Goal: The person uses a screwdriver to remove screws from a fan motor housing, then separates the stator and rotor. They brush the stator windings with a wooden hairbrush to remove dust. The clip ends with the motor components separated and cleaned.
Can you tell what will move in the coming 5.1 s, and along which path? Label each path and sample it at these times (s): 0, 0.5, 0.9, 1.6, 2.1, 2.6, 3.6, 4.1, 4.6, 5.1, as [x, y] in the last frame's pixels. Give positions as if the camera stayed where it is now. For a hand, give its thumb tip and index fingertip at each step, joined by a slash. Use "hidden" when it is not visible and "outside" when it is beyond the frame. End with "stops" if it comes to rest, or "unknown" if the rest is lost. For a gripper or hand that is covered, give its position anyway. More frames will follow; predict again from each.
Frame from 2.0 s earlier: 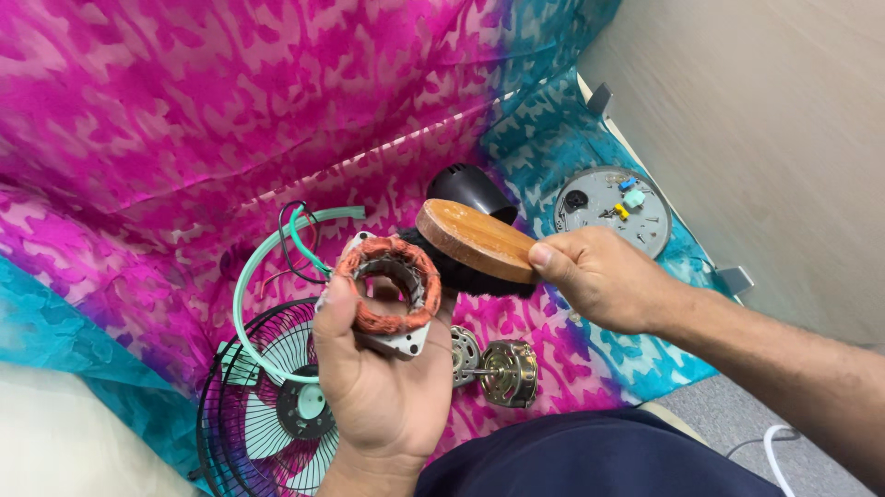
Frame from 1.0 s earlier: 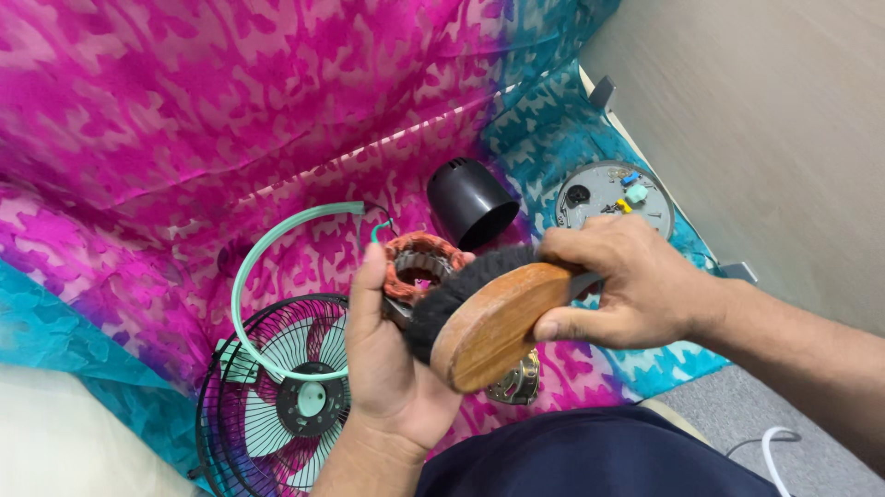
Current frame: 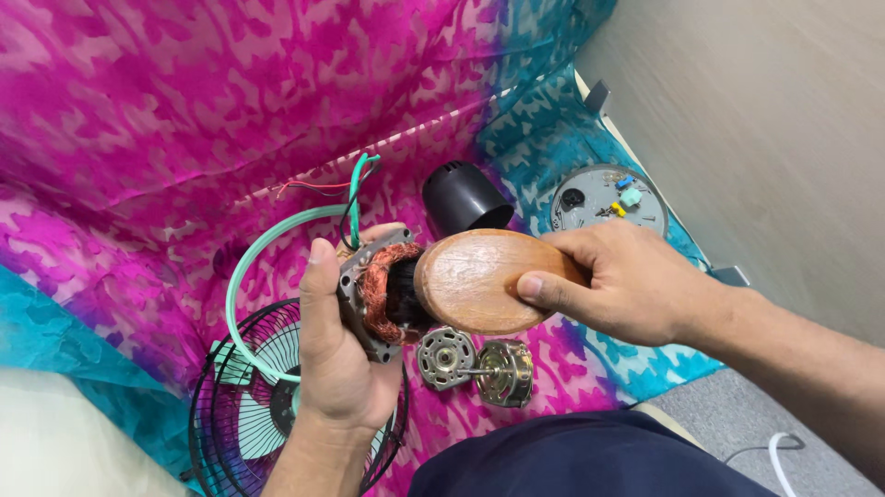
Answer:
copper-wound motor stator with wires: [382, 291] [378, 295] [376, 299] [367, 245] [373, 282] [338, 263] [409, 308] [468, 288] [431, 280] [392, 271]
wooden hairbrush with black bristles: [491, 282] [421, 287] [473, 237] [431, 299] [463, 244] [427, 285] [475, 219] [504, 193] [449, 285] [453, 274]
left hand: [305, 246]/[390, 235] [358, 275]/[396, 239] [264, 261]/[370, 221] [309, 279]/[399, 236] [305, 273]/[356, 229] [313, 299]/[332, 241] [306, 291]/[387, 242] [416, 258]/[454, 260] [386, 262]/[410, 248] [339, 266]/[382, 240]
right hand: [507, 291]/[516, 280] [461, 290]/[484, 301] [512, 237]/[544, 298] [466, 297]/[478, 297] [491, 246]/[517, 280] [473, 277]/[495, 344] [557, 248]/[522, 282] [475, 302]/[490, 291] [472, 349]/[499, 273] [470, 341]/[508, 261]

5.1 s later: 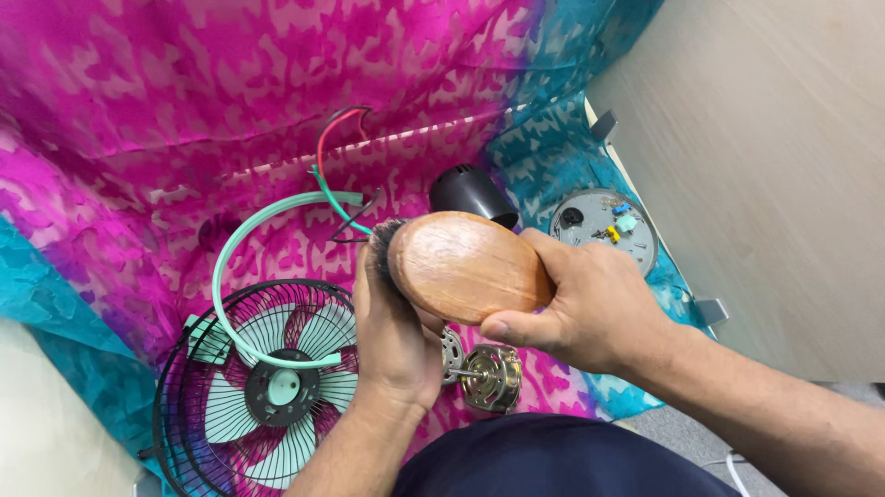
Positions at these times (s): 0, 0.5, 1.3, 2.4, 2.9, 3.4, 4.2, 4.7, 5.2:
copper-wound motor stator with wires: [411, 255] [373, 239] [382, 238] [382, 235] [384, 212] [399, 177] [424, 265] [402, 261] [383, 258]
wooden hairbrush with black bristles: [467, 268] [482, 250] [500, 253] [519, 260] [481, 245] [457, 250] [460, 190] [431, 242] [449, 243]
left hand: [362, 240]/[402, 224] [327, 213]/[366, 214] [325, 210]/[400, 201] [322, 211]/[392, 206] [335, 191]/[392, 190] [348, 187]/[401, 174] [355, 198]/[421, 194] [349, 214]/[389, 182] [330, 219]/[406, 202]
right hand: [480, 333]/[519, 264] [492, 319]/[523, 242] [508, 315]/[524, 236] [522, 314]/[543, 252] [487, 309]/[504, 248] [504, 314]/[502, 253] [531, 228]/[542, 236] [494, 286]/[501, 267] [494, 287]/[501, 276]

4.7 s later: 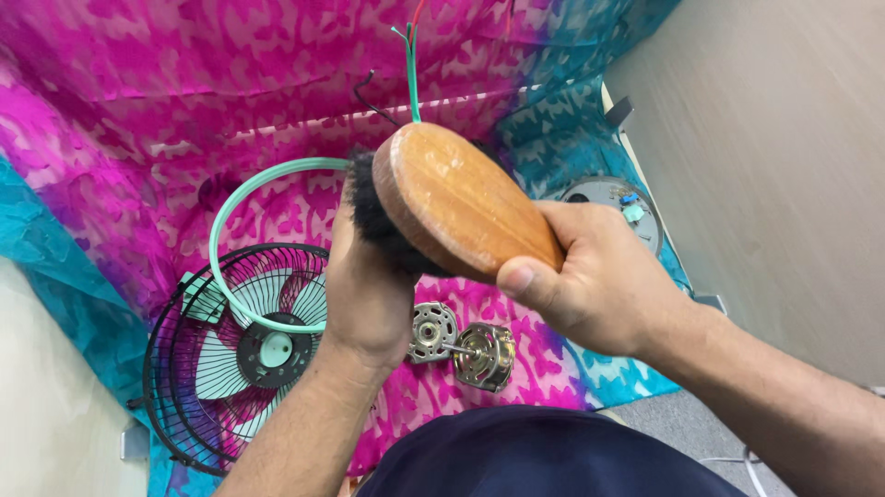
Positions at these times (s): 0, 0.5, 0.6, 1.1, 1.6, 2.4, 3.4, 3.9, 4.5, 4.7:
copper-wound motor stator with wires: [414, 230] [394, 226] [380, 228] [362, 263] [365, 292] [531, 292] [541, 281] [524, 130] [512, 85] [446, 126]
wooden hairbrush with black bristles: [456, 204] [465, 207] [454, 219] [511, 239] [522, 288] hidden [527, 316] stops
vented metal motor end cover: [431, 333] [431, 333] [431, 333] [431, 333] [431, 333] hidden [429, 258] [350, 165] [304, 181] [313, 193]
left hand: [364, 175]/[407, 148] [343, 180]/[422, 170] [340, 188]/[420, 177] [309, 224]/[346, 224] [360, 271]/[363, 266] [463, 304]/[479, 263] [429, 266]/[388, 230] [313, 138]/[367, 114] [268, 106]/[386, 113] [281, 90]/[427, 116]
right hand: [508, 263]/[511, 248] [506, 265]/[510, 257] [494, 285]/[500, 251] [521, 272]/[556, 281] [536, 317]/[565, 305] [520, 266]/[508, 271] [553, 238]/[521, 267] [575, 96]/[491, 129] [501, 156]/[508, 11] [449, 209]/[452, 31]

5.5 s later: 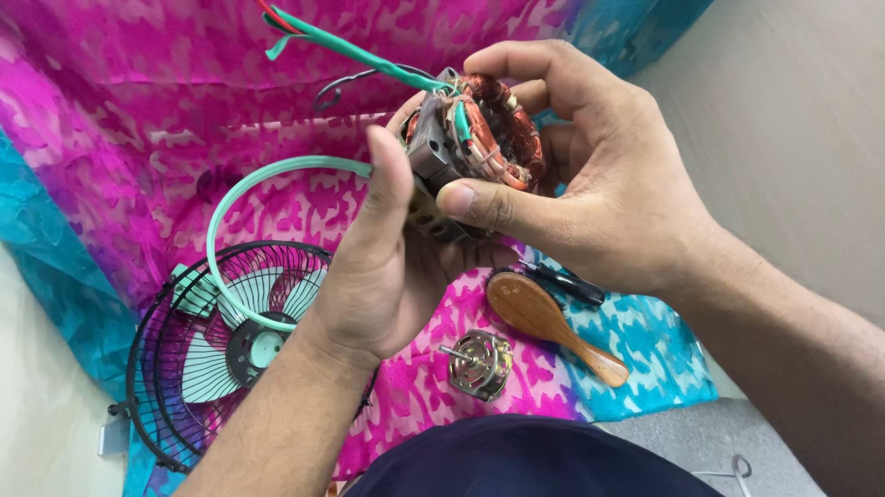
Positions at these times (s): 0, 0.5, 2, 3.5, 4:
copper-wound motor stator with wires: [473, 141] [480, 171] [468, 220] [456, 227] [471, 223]
vented metal motor end cover: [426, 207] [415, 200] [411, 261] [400, 248] [420, 240]
left hand: [367, 116]/[481, 106] [418, 168]/[449, 111] [371, 162]/[456, 171] [390, 201]/[441, 147] [424, 206]/[446, 136]
right hand: [456, 210]/[472, 70] [455, 217]/[480, 106] [469, 337]/[455, 143] [425, 334]/[444, 147] [509, 192]/[444, 184]

